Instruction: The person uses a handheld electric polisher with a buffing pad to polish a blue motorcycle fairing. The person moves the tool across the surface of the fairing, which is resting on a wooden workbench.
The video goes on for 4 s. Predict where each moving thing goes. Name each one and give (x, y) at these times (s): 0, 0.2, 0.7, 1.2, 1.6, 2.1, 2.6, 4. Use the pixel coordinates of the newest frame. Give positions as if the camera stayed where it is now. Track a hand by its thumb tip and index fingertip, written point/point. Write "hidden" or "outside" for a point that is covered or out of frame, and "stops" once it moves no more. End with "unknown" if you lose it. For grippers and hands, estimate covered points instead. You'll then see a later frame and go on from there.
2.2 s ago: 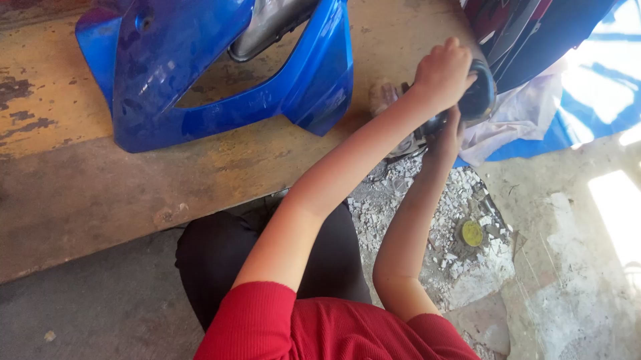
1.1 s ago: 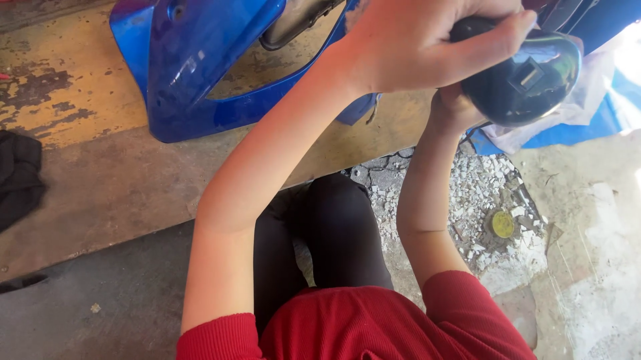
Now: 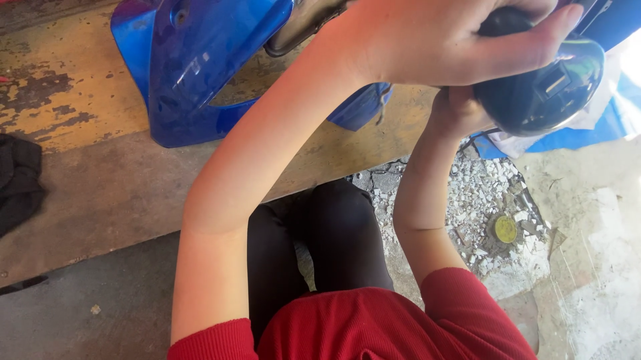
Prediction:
black electric polisher with buffing pad: (511, 80) (510, 89) (521, 73) (521, 64) (535, 59) (542, 52) (534, 52) (506, 59)
right hand: (467, 84)/(526, 38) (471, 68)/(527, 46) (475, 54)/(534, 17) (461, 63)/(527, 16) (471, 68)/(542, 13) (482, 38)/outside (470, 39)/outside (446, 57)/(538, 9)

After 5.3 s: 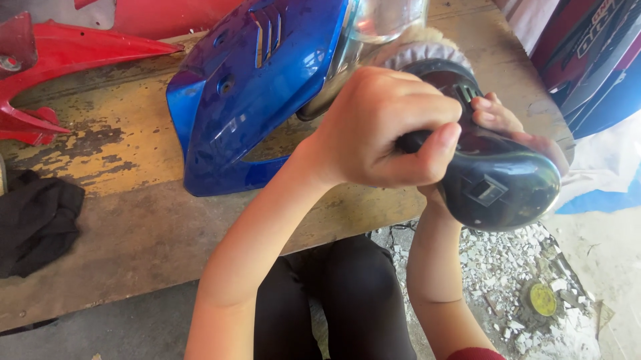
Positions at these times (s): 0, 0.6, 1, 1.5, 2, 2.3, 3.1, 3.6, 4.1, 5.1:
black electric polisher with buffing pad: (471, 145) (460, 151) (463, 158) (452, 162) (442, 171) (419, 164) (395, 179) (365, 179) (364, 174) (324, 176)
left hand: (454, 132)/(445, 130) (440, 141)/(433, 136) (447, 148)/(442, 144) (427, 159)/(419, 159) (415, 171)/(410, 168) (386, 165)/(383, 163) (355, 192)/(349, 189) (327, 185)/(328, 189) (320, 186)/(319, 186) (277, 187)/(271, 191)
right hand: (438, 146)/(524, 126) (433, 142)/(500, 127) (439, 155)/(497, 133) (436, 154)/(486, 140) (436, 157)/(470, 148) (412, 150)/(452, 143) (408, 162)/(423, 161) (386, 172)/(416, 177) (396, 170)/(426, 175) (351, 174)/(380, 171)

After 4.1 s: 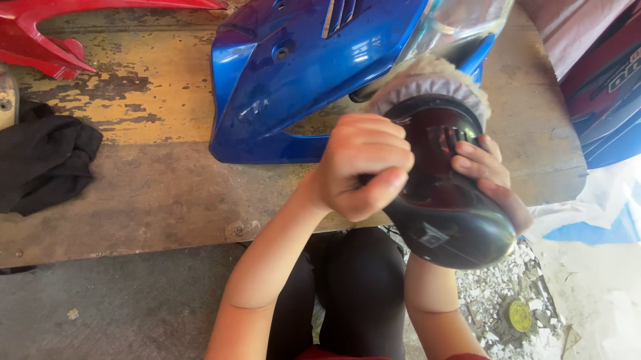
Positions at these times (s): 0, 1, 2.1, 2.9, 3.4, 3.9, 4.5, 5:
black electric polisher with buffing pad: (439, 172) (398, 166) (365, 159) (340, 149) (342, 153) (334, 159) (331, 154) (315, 153)
left hand: (403, 177)/(399, 176) (353, 169)/(339, 172) (317, 156)/(303, 161) (292, 152)/(284, 156) (296, 158)/(287, 159) (288, 171)/(281, 171) (283, 166)/(277, 170) (270, 167)/(262, 168)
right hand: (463, 174)/(492, 185) (423, 170)/(450, 172) (389, 161)/(414, 157) (360, 152)/(387, 152) (363, 157)/(392, 155) (349, 168)/(377, 164) (354, 156)/(379, 157) (329, 158)/(353, 154)

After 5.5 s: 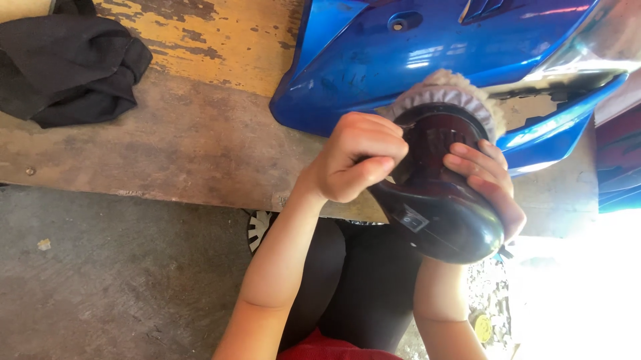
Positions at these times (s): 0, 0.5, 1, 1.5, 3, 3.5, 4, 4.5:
black electric polisher with buffing pad: (437, 172) (409, 159) (406, 153) (390, 151) (354, 150) (341, 146) (329, 133) (313, 126)
left hand: (384, 167)/(364, 162) (350, 155)/(336, 152) (345, 155)/(332, 151) (327, 155)/(318, 156) (291, 159)/(290, 160) (282, 154)/(281, 157) (270, 145)/(272, 149) (254, 137)/(261, 143)
right hand: (457, 174)/(479, 178) (423, 169)/(445, 163) (421, 168)/(442, 161) (407, 164)/(427, 154) (360, 162)/(375, 148) (348, 154)/(363, 140) (332, 141)/(350, 125) (316, 130)/(334, 115)

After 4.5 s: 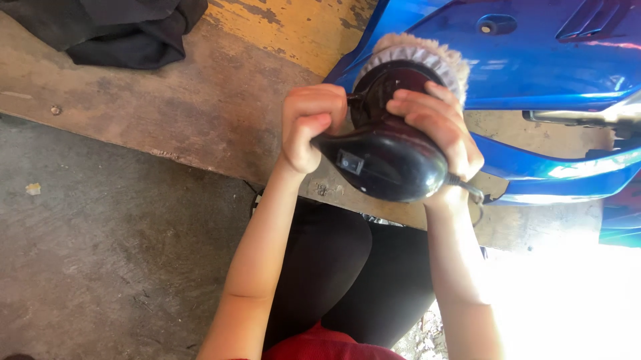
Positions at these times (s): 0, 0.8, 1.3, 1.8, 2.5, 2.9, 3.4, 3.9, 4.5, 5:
black electric polisher with buffing pad: (391, 125) (398, 128) (390, 125) (377, 111) (383, 113) (358, 104) (354, 89) (355, 69) (370, 64) (461, 95)
left hand: (328, 122)/(323, 128) (328, 127)/(323, 132) (321, 122)/(317, 129) (304, 106)/(306, 119) (309, 109)/(310, 120) (284, 99)/(290, 114) (277, 78)/(283, 95) (267, 54)/(286, 56) (270, 38)/(285, 38) (370, 45)/(363, 77)
right hand: (392, 130)/(418, 119) (394, 136)/(417, 122) (387, 130)/(409, 116) (370, 115)/(390, 101) (374, 115)/(395, 100) (346, 107)/(366, 83) (337, 93)/(361, 62) (346, 84)/(377, 36) (363, 91)/(413, 25) (452, 109)/(533, 67)

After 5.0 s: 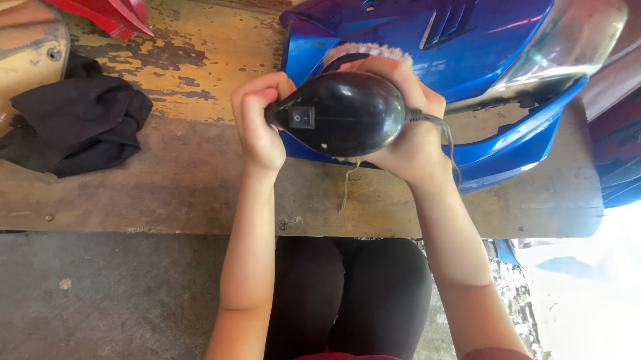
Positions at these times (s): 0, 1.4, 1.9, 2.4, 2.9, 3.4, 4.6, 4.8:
black electric polisher with buffing pad: (343, 105) (369, 98) (396, 85) (434, 88) (453, 104) (458, 104) (521, 110) (540, 92)
left hand: (266, 93)/(274, 117) (288, 77)/(299, 98) (310, 62)/(320, 85) (351, 61)/(347, 89) (365, 73)/(358, 98) (370, 69)/(363, 98) (435, 69)/(412, 96) (449, 51)/(426, 76)
right hand: (326, 121)/(356, 71) (349, 111)/(391, 59) (376, 97)/(430, 45) (412, 96)/(475, 55) (429, 104)/(491, 67) (434, 105)/(496, 66) (504, 101)/(567, 79) (524, 86)/(607, 54)

